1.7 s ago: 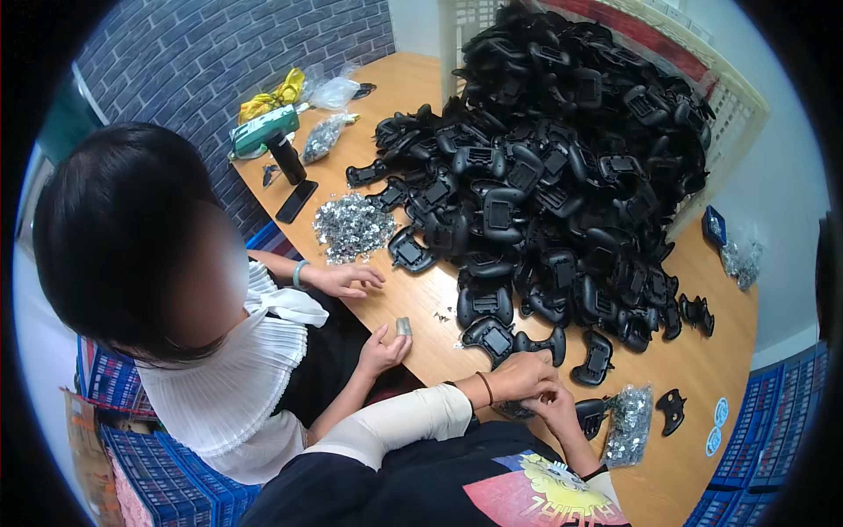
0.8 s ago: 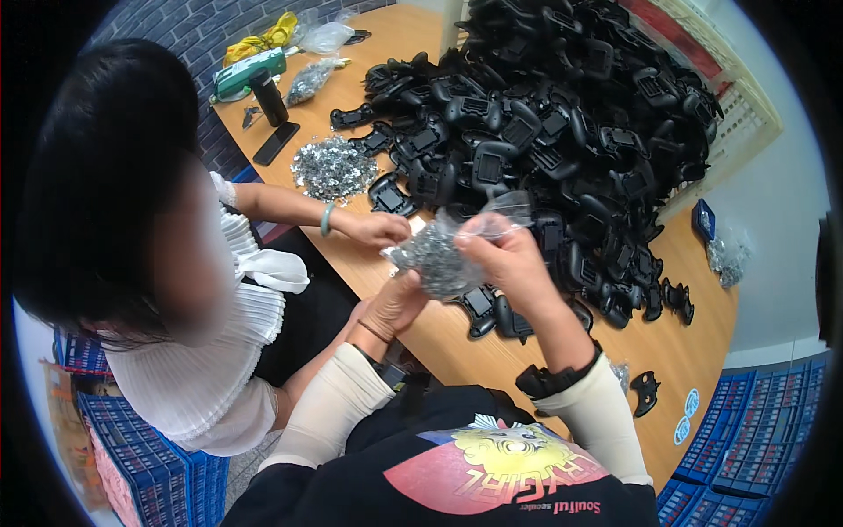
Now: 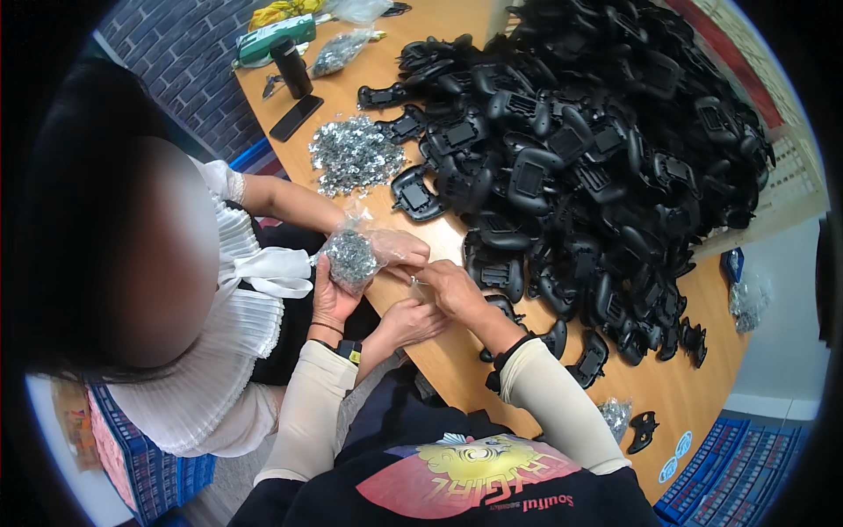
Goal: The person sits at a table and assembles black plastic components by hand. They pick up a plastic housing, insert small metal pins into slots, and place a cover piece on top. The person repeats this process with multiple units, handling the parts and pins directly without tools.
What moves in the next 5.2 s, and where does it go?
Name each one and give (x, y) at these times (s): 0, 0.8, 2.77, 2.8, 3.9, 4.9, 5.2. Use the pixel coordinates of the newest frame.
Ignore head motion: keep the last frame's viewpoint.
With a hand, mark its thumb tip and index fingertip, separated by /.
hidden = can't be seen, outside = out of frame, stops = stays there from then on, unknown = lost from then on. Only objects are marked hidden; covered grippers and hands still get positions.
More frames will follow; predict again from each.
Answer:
smaller clear bag of metal contacts: (350, 258) (347, 258) (354, 287) (354, 289) (382, 258) (408, 250) (414, 249)
thin metal tweezers: (412, 279) (404, 271) (436, 297) (438, 301) (434, 230) (449, 229) (453, 231)
left hand: (321, 256)/(346, 242) (319, 256)/(343, 244) (331, 292)/(352, 278) (331, 291)/(353, 277) (364, 255)/(374, 248) (396, 246)/(394, 239) (395, 236)/(399, 233)
right hand: (432, 285)/(421, 275) (420, 282)/(412, 270) (452, 291)/(437, 284) (455, 296)/(440, 289) (430, 232)/(422, 227) (447, 234)/(445, 233) (453, 236)/(449, 234)

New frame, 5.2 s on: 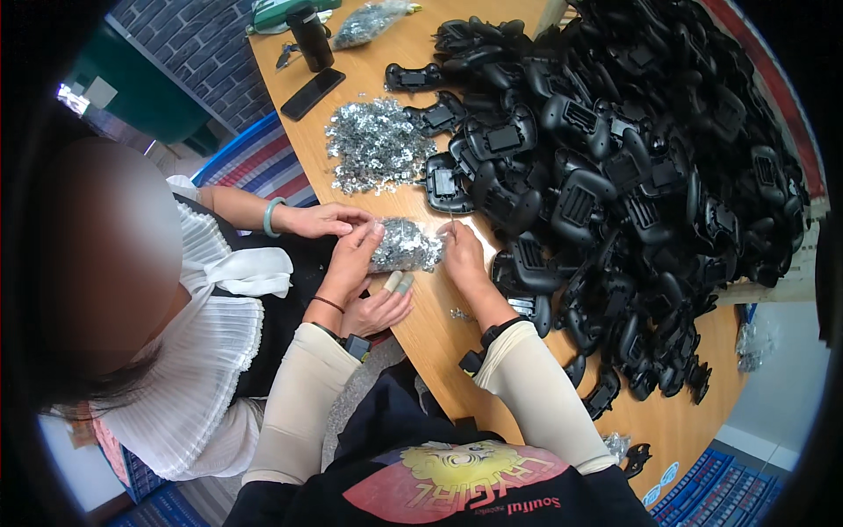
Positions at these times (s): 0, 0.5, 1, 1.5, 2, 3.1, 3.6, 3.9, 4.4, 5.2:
smaller clear bag of metal contacts: (403, 246) (407, 236) (403, 236) (395, 234) (383, 236) (460, 214) (360, 120) (334, 32) stops
larger clear bag of metal contacts: (615, 447) (615, 447) (615, 447) (615, 447) (615, 447) (615, 447) (615, 447) (615, 447) (571, 458) (611, 511)
thin metal tweezers: (449, 229) (460, 226) hidden hidden hidden (491, 137) (582, 332) (596, 381) (604, 421) (622, 499)
left hand: (382, 229)/(388, 224) (379, 218)/(387, 217) (373, 214)/(382, 219) (356, 215)/(365, 214) (341, 218)/(365, 216) (459, 226)/(459, 182) (359, 131)/(364, 121) (370, 135)/(371, 125) (561, 408)/(564, 403) (590, 468)/(596, 459)
right hand: (448, 235)/(444, 231) (454, 230)/(450, 229) (454, 226)/(450, 226) (453, 219)/(450, 221) (439, 213)/(435, 214) (469, 160)/(452, 153) (659, 369)/(655, 357) (594, 473)/(594, 471) (600, 423)/(594, 424) (611, 492)/(608, 491)

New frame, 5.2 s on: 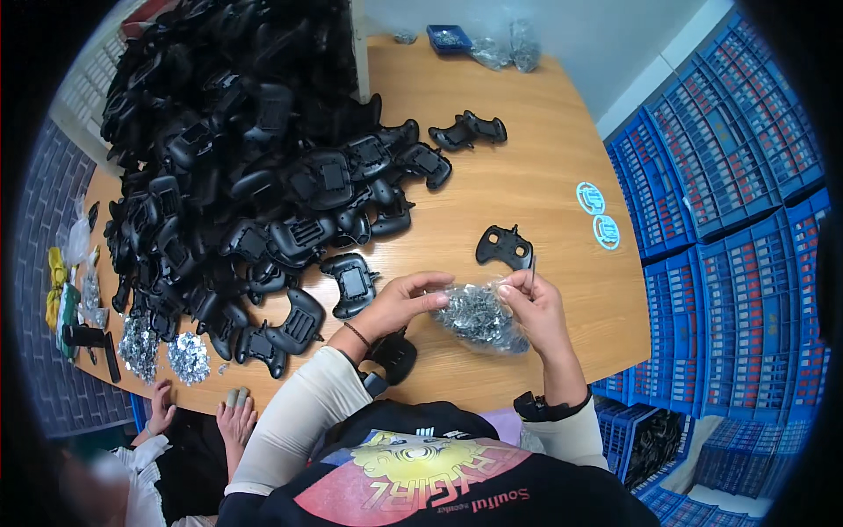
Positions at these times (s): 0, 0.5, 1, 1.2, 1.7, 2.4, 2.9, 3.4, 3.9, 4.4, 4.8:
larger clear bag of metal contacts: (481, 318) (350, 335) (250, 418) (273, 407) (280, 396) (309, 389) (327, 386) (304, 388) (298, 379) (287, 390) (272, 390)
thin metal tweezers: (532, 273) (532, 208) (297, 295) (296, 300) (281, 331) (264, 367) (268, 370) (285, 351) (332, 312) hidden hidden
left hand: (445, 299)/(454, 282) (337, 284)/(372, 250) (264, 412)/(255, 386) (289, 400)/(281, 385) (287, 365)/(281, 355) (285, 374)/(286, 372) (282, 367)/(280, 365) (282, 361)/(278, 361) (284, 357)/(291, 351) (276, 361)/(288, 354) (265, 366)/(278, 355)
right hand: (501, 287)/(502, 289) (475, 245)/(469, 236) (290, 312)/(287, 316) (289, 320)/(290, 324) (280, 350)/(282, 340) (273, 374)/(282, 364) (280, 372)/(286, 365) (290, 366)/(298, 357) (320, 333)/(336, 321) (316, 378)/(323, 352) (294, 387)/(303, 359)

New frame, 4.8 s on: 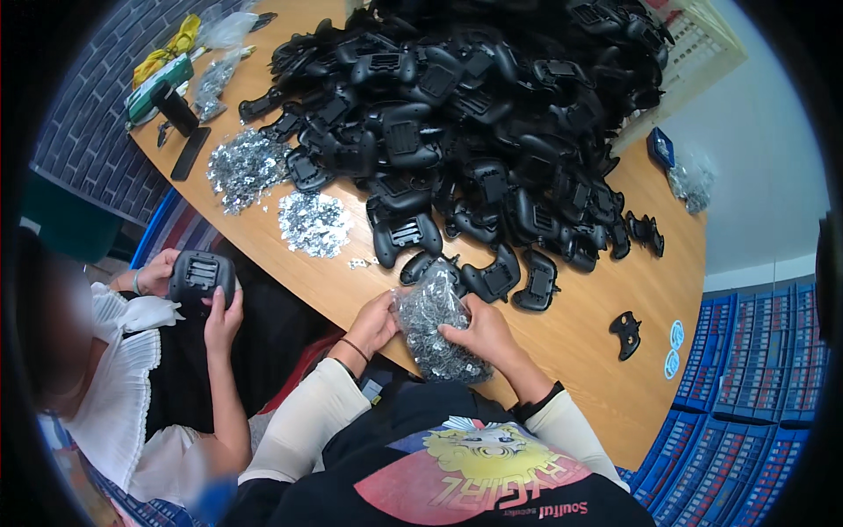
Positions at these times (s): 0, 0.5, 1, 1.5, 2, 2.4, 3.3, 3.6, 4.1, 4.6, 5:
larger clear bag of metal contacts: (439, 325) (440, 315) (471, 312) (459, 318) (464, 317) (465, 321) (461, 333) stops
thin metal tweezers: hidden hidden hidden hidden hidden hidden (445, 282) (446, 282) (446, 294) (450, 299) (454, 292)
left hand: (396, 289)/(415, 288) (404, 287)/(413, 279) (430, 292)/(434, 291) (417, 293)/(427, 288) (426, 292)/(432, 286) (444, 296)/(439, 290) (444, 293)/(440, 287) (443, 292)/(439, 287) (439, 297)/(436, 288) (441, 297)/(439, 290) (446, 291)/(443, 289)
right hand: (441, 331)/(459, 312) (455, 292)/(460, 277) (474, 312)/(497, 282) (459, 327)/(486, 308) (464, 323)/(480, 307) (475, 303)/(493, 290) (442, 296)/(463, 286) (445, 297)/(463, 289) (447, 303)/(461, 299) (454, 311)/(466, 304) (446, 304)/(469, 303)

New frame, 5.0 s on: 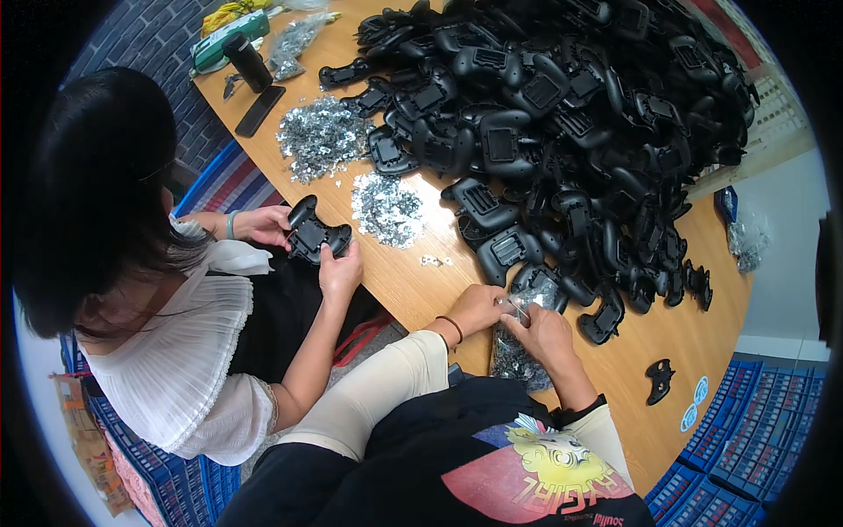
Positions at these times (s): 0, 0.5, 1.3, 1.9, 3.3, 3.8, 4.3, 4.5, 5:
larger clear bag of metal contacts: (518, 347) (520, 343) (524, 335) (523, 336) (521, 344) (527, 350) (524, 348) (529, 350) (534, 350)
left hand: (509, 305)/(506, 301) (507, 299)/(499, 302) (511, 300)/(501, 300) (479, 290)/(488, 287) (487, 320)/(491, 291) (483, 331)/(481, 286) (489, 337)/(481, 285) stops
right hand: (509, 320)/(530, 323) (514, 322)/(523, 324) (525, 337)/(534, 341) (523, 319)/(532, 331) (535, 366)/(537, 348) (541, 367)/(547, 354) (541, 366)/(553, 356) (546, 366)/(552, 356) (550, 367)/(554, 357)

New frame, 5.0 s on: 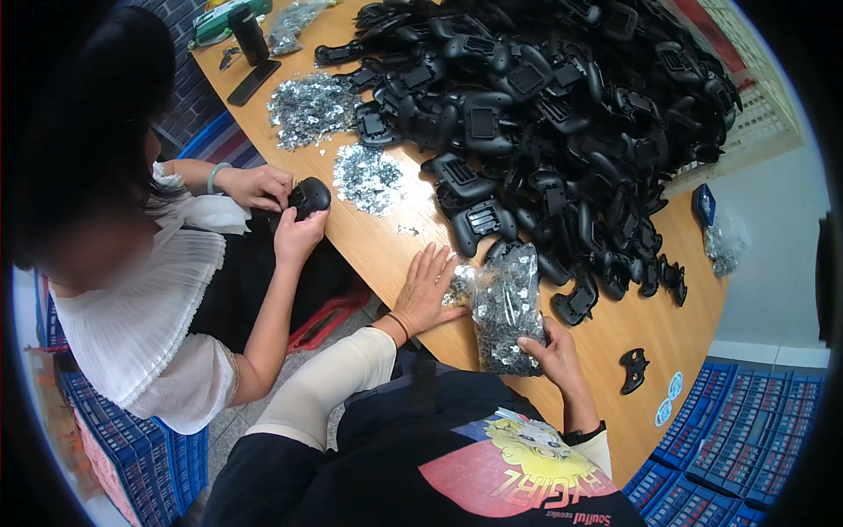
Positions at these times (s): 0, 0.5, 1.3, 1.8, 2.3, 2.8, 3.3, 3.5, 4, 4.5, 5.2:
larger clear bag of metal contacts: (507, 314) (505, 313) (513, 321) (538, 348) (514, 358) stops
thin metal tweezers: hidden hidden (553, 337) (567, 362) (605, 352) (520, 282) (422, 211) (419, 213) (417, 215) (470, 255) (482, 276)
left hand: (461, 309)/(454, 257) (465, 304)/(465, 262) (467, 308)/(465, 260) (427, 263)/(427, 243) (420, 240)/(418, 234) (423, 244)/(422, 239) (428, 248)/(422, 244) (428, 248)/(423, 245) (429, 248)/(423, 244) (435, 255)/(429, 249) (449, 274)/(448, 266)
right hand: (522, 342)/(526, 333) (521, 345)/(526, 337) (528, 349)/(530, 336) (545, 373)/(544, 362) (580, 359)/(585, 346) (474, 237)/(464, 223) (437, 206)/(438, 203) (433, 209)/(434, 206) (433, 211)/(434, 210) (473, 267)/(473, 265) (478, 281)/(479, 278)

